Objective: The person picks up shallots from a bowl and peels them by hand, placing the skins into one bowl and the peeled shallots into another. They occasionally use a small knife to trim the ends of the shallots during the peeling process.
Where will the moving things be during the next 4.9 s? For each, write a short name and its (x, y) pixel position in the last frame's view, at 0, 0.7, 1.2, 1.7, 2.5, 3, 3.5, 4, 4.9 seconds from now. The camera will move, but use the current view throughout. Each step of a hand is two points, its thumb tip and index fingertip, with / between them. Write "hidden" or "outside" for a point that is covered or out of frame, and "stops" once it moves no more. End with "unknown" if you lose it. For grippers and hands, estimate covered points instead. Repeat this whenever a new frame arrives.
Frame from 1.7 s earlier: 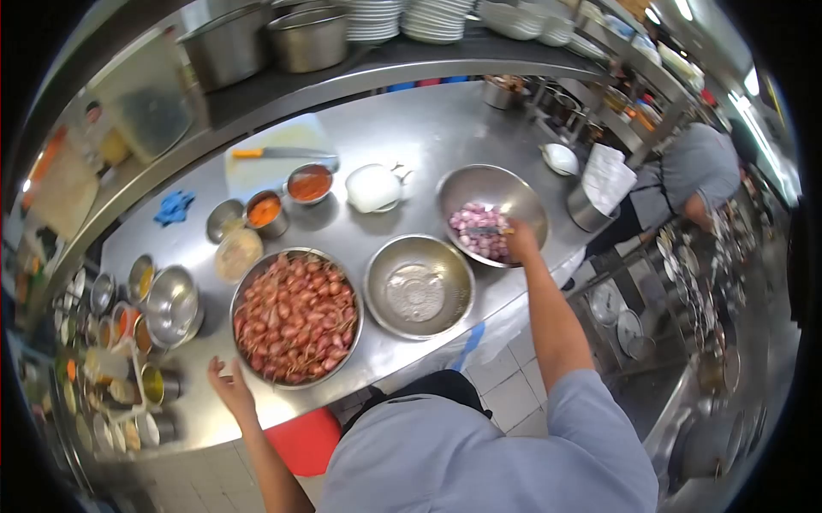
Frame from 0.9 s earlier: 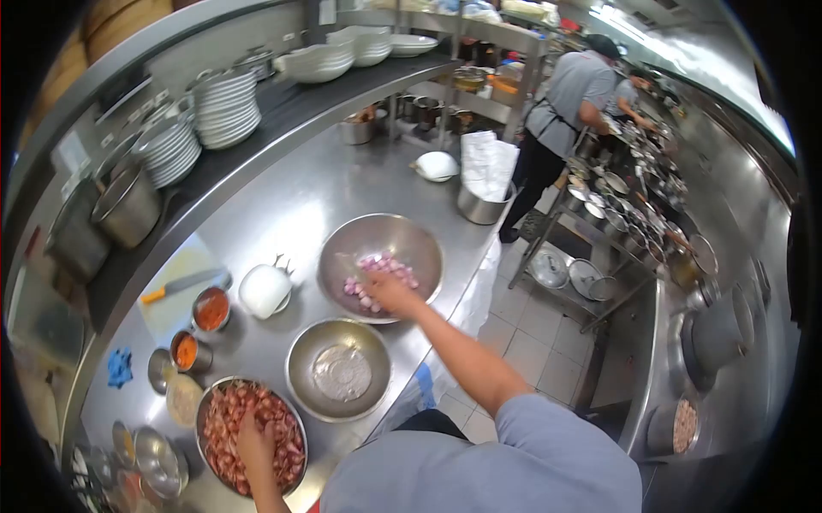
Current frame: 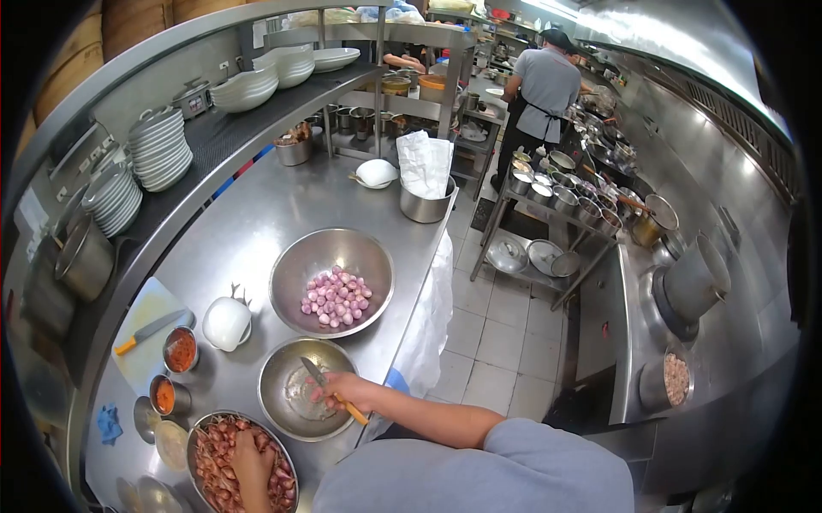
small paring knife with orange handle: (331, 391) (335, 387) (284, 394) (294, 397) (309, 398) (298, 393) (295, 397) (296, 404) (299, 391)
shallot: (253, 444) (237, 435) (274, 402) (283, 403) (287, 393) (284, 398) (284, 402) (286, 405) (289, 393)
left hand: (266, 446)/(258, 434) (248, 428)/(246, 420) (266, 402)/(265, 391) (282, 402)/(275, 390) (284, 397)/(279, 385) (275, 401)/(273, 389) (265, 393)/(280, 395) (265, 390)/(285, 389) (277, 387)/(291, 381)
right hand: (323, 389)/(310, 381) (318, 377)/(309, 379) (287, 401)/(276, 384) (298, 401)/(282, 385) (298, 384)/(299, 391) (299, 400)/(288, 382) (298, 407)/(283, 386) (297, 407)/(282, 389) (301, 393)/(289, 377)

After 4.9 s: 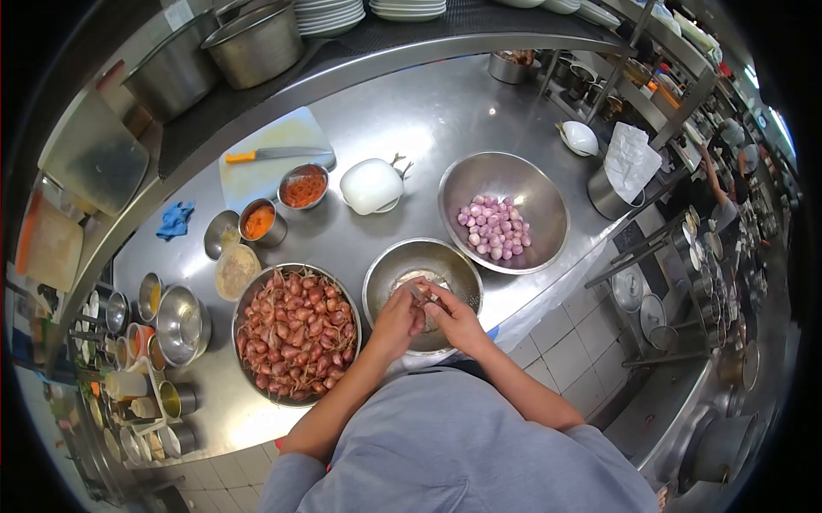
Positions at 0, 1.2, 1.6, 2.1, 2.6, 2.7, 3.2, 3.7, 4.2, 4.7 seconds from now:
small paring knife with orange handle: (428, 301) (428, 302) (434, 305) (428, 302) (428, 304) (427, 306) (426, 300) (437, 311) (445, 298) (426, 309)
left hand: (407, 284)/(423, 285) (415, 298)/(415, 282) (414, 307)/(414, 295) (412, 298)/(410, 287) (417, 303)/(415, 283) (416, 305)/(414, 283) (422, 307)/(421, 295) (415, 298)/(412, 275) (404, 294)/(407, 280) (406, 299)/(415, 289)
right hand: (429, 305)/(425, 281) (429, 304)/(426, 283) (433, 314)/(425, 296) (428, 307)/(425, 292) (427, 306)/(424, 288) (425, 309)/(422, 289) (429, 298)/(430, 291) (436, 284)/(430, 292) (440, 293)/(439, 279) (427, 313)/(419, 292)

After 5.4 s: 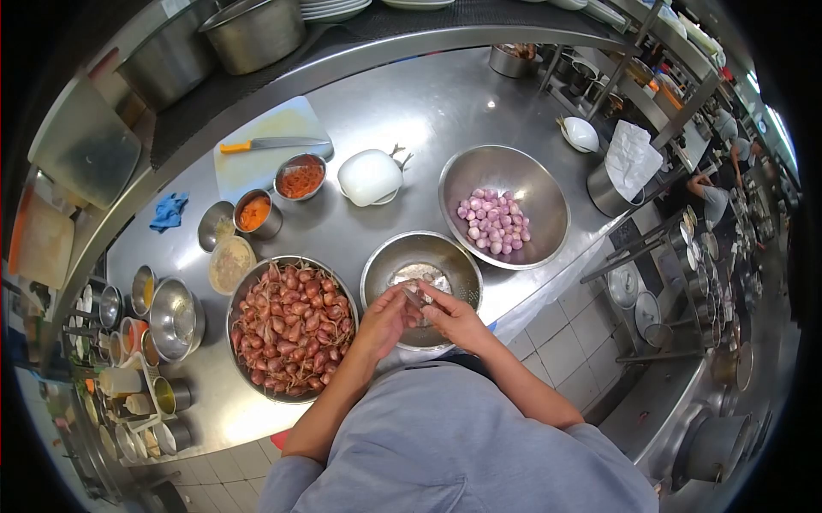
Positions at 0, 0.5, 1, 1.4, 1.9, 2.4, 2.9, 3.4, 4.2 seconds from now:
small paring knife with orange handle: (425, 305) (432, 298) (427, 303) (431, 303) (425, 302) (423, 303) (436, 302) (433, 304) (438, 316)
right hand: (425, 309)/(419, 283) (431, 299)/(425, 281) (428, 309)/(424, 279) (432, 305)/(422, 288) (425, 306)/(424, 273) (428, 307)/(422, 280) (434, 299)/(432, 279) (427, 302)/(424, 278) (432, 293)/(420, 284)

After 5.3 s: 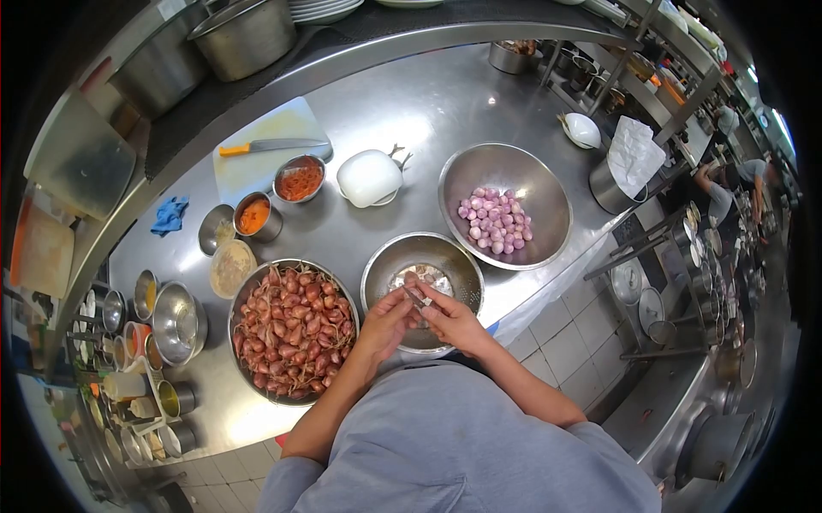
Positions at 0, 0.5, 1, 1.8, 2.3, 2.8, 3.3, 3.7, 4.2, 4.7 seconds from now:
small paring knife with orange handle: (425, 303) (433, 304) (428, 303) (425, 306) (438, 314) (439, 315) (424, 306) (441, 311) (424, 306) (423, 306)

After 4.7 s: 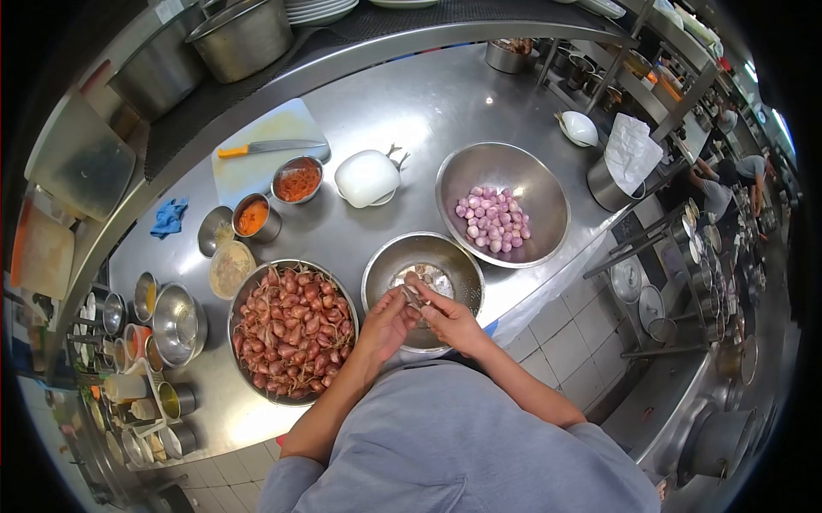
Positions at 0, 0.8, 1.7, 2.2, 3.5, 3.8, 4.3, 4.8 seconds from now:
small paring knife with orange handle: (421, 304) (420, 303) (434, 300) (428, 287) (445, 305) (427, 307) (436, 299) (421, 300)
left hand: (398, 292)/(407, 285) (397, 291)/(407, 286) (400, 294)/(404, 278) (405, 295)/(404, 278) (421, 305)/(425, 285) (415, 303)/(418, 282) (414, 301)/(414, 282) (407, 296)/(408, 279)
right hand: (423, 306)/(416, 282) (423, 305)/(417, 281) (426, 297)/(415, 285) (426, 298)/(414, 267) (443, 300)/(435, 282) (429, 312)/(428, 276) (433, 306)/(431, 270) (422, 304)/(418, 275)

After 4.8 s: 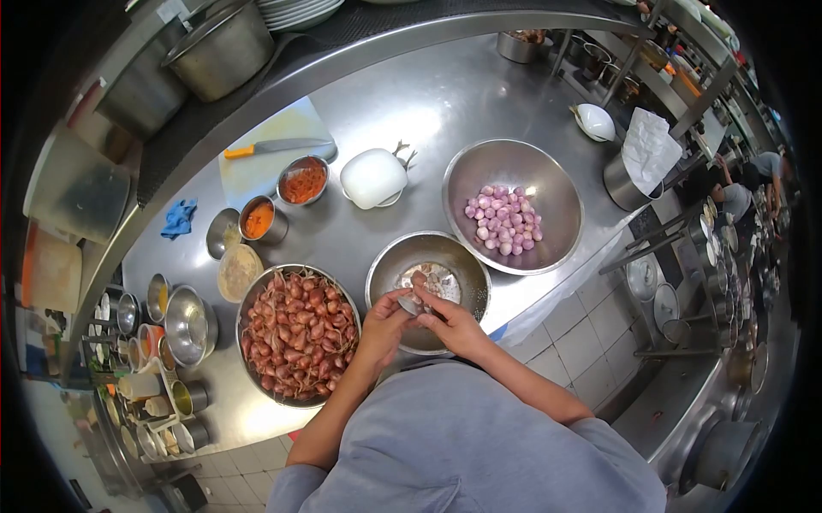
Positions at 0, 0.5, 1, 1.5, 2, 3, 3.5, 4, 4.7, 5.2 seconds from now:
small paring knife with orange handle: (423, 312) (424, 312) (448, 307) (456, 329) (439, 327) (425, 309) (423, 310) (425, 302) (423, 305) (418, 308)
shallot: (407, 301) (408, 303) (408, 297) (466, 227) hidden hidden hidden hidden hidden hidden
shallot: hidden hidden hidden hidden (293, 297) (404, 300) (409, 301) (407, 296) (403, 290) (400, 295)
left hand: (408, 306)/(410, 288) (415, 309)/(416, 290) (409, 303)/(407, 287) (470, 255)/(463, 214) (317, 304)/(307, 290) (392, 296)/(405, 291) (404, 302)/(408, 295) (409, 300)/(402, 286) (396, 295)/(402, 273) (393, 300)/(394, 280)
right hand: (423, 316)/(419, 286) (427, 315)/(422, 286) (444, 298)/(437, 283) (444, 295)/(436, 303) (427, 300)/(422, 292) (424, 318)/(416, 289) (423, 316)/(415, 297) (424, 299)/(419, 294) (422, 311)/(410, 293) (418, 313)/(409, 285)

